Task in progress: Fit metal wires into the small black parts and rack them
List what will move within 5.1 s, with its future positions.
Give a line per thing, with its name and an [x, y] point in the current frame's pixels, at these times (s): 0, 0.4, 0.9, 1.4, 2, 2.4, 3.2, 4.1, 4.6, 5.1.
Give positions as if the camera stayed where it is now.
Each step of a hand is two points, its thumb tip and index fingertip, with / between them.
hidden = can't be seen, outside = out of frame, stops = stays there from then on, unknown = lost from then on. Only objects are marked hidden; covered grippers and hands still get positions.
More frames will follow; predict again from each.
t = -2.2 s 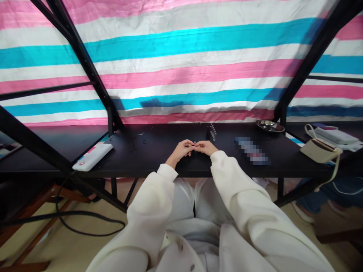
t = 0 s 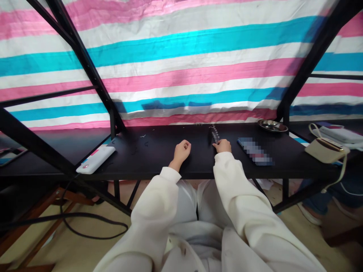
small black part: [216, 141] [217, 142] [217, 141] [216, 141] [208, 141] [208, 142] [204, 142] [204, 142] [203, 141] [196, 139]
left hand: [190, 145]/[190, 147] [191, 147]/[191, 148] [202, 149]/[204, 141] [209, 144]/[210, 138] [200, 139]/[198, 139] [200, 139]/[198, 139] [201, 138]/[198, 138] [204, 141]/[201, 139] [204, 142]/[202, 144] [198, 142]/[196, 143]
right hand: [214, 145]/[217, 144] [214, 144]/[218, 144] [214, 144]/[218, 144] [214, 144]/[218, 143] [208, 143]/[208, 145] [207, 145]/[207, 146] [205, 145]/[206, 145] [204, 145]/[204, 143] [204, 145]/[202, 142] [203, 146]/[200, 141]

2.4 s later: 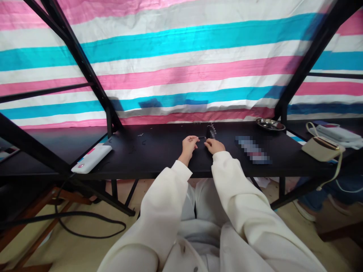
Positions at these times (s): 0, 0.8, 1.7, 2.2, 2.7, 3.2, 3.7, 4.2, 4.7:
small black part: [206, 141] [202, 141] [202, 140] [201, 139] [194, 137] [156, 135] [152, 136] stops
left hand: [198, 138]/[196, 138] [199, 137]/[196, 137] [202, 139]/[200, 138] [203, 141]/[200, 142] [196, 140]/[195, 142] [158, 139]/[157, 139] [155, 140]/[152, 140] [156, 144]/[151, 142] [192, 152]/[190, 150]
right hand: [205, 143]/[205, 145] [203, 144]/[204, 144] [202, 144]/[202, 141] [202, 144]/[200, 140] [202, 145]/[198, 140] [202, 145]/[199, 142] [203, 145]/[199, 143] [212, 138]/[211, 141] [214, 141]/[216, 139]

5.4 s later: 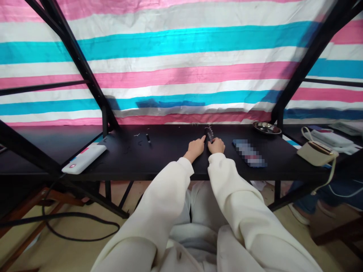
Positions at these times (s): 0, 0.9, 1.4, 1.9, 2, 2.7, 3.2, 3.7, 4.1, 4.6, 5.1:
small black part: [212, 140] [207, 140] [204, 140] [203, 141] [203, 141] [200, 141] [200, 142] [199, 142] [196, 141] [190, 140] [156, 137]
left hand: [204, 144]/[205, 136] [199, 141]/[201, 139] [196, 142]/[198, 139] [195, 141]/[196, 139] [196, 141]/[197, 139] [196, 140]/[199, 139] [196, 140]/[196, 140] [196, 141]/[196, 142] [200, 142]/[197, 141] [195, 142]/[192, 145] [160, 140]/[158, 142]
right hand: [209, 142]/[212, 141] [208, 142]/[207, 141] [205, 143]/[202, 142] [205, 143]/[202, 141] [204, 144]/[201, 141] [202, 144]/[200, 141] [201, 145]/[200, 141] [201, 145]/[200, 141] [200, 144]/[198, 141] [198, 146]/[196, 140] [199, 147]/[196, 144]

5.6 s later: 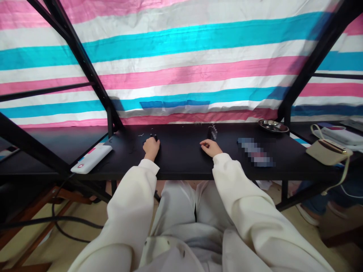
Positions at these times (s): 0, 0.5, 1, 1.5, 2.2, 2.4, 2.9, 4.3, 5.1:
small black part: hidden hidden hidden [214, 137] [215, 136] [215, 136] [214, 137] [200, 143] [195, 144]
thin metal wire: hidden hidden hidden hidden hidden hidden [205, 137] [196, 143] hidden
left hand: [159, 141]/[156, 142] [159, 141]/[155, 142] [159, 141]/[155, 143] [182, 144]/[181, 145] [210, 141]/[211, 130] [210, 140]/[211, 132] [205, 140]/[204, 138] [197, 145]/[195, 144] [199, 145]/[196, 147]
right hand: [203, 146]/[200, 145] [203, 146]/[200, 145] [203, 146]/[200, 145] [216, 143]/[217, 142] [214, 140]/[216, 138] [213, 139]/[216, 138] [214, 139]/[215, 139] [203, 143]/[202, 143] [198, 146]/[199, 145]

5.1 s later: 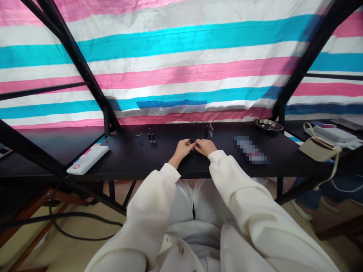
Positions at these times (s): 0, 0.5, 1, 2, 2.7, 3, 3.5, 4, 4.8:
small black part: [193, 143] [183, 139] [161, 138] [156, 138] stops
left hand: [196, 144]/[193, 146] [186, 142]/[184, 144] [163, 141]/[161, 142] [160, 141]/[157, 143] [170, 142]/[167, 146] [170, 141]/[167, 146] [170, 142]/[167, 146] [170, 142]/[168, 146] [185, 140]/[182, 144]
right hand: [195, 146]/[196, 145] [195, 144]/[196, 144] [196, 144]/[196, 145] [196, 144]/[197, 145] [212, 140]/[214, 139] [210, 138]/[213, 137] [210, 137]/[212, 136] [208, 134]/[208, 134] [205, 136]/[205, 135]

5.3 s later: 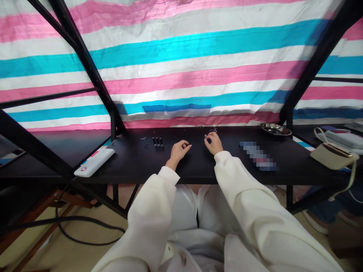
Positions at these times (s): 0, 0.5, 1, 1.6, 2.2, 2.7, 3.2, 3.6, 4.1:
small black part: [208, 140] [195, 147] [198, 141] [196, 143] [196, 144] [192, 143] [182, 141] [164, 141] [165, 141]
thin metal wire: [205, 136] [190, 144] [188, 140] [191, 141] [193, 142] hidden hidden hidden hidden
left hand: [190, 145]/[188, 145] [190, 149]/[192, 145] [188, 141]/[188, 141] [189, 142]/[190, 140] [191, 144]/[193, 140] [192, 144]/[191, 143] [186, 142]/[185, 145] [168, 143]/[166, 144] [168, 145]/[166, 146]
right hand: [205, 139]/[204, 139] [193, 148]/[191, 148] [199, 145]/[198, 145] [199, 147]/[199, 146] [199, 146]/[199, 146] [196, 147]/[197, 147] [194, 149]/[192, 145] [196, 149]/[193, 147] [196, 149]/[194, 148]

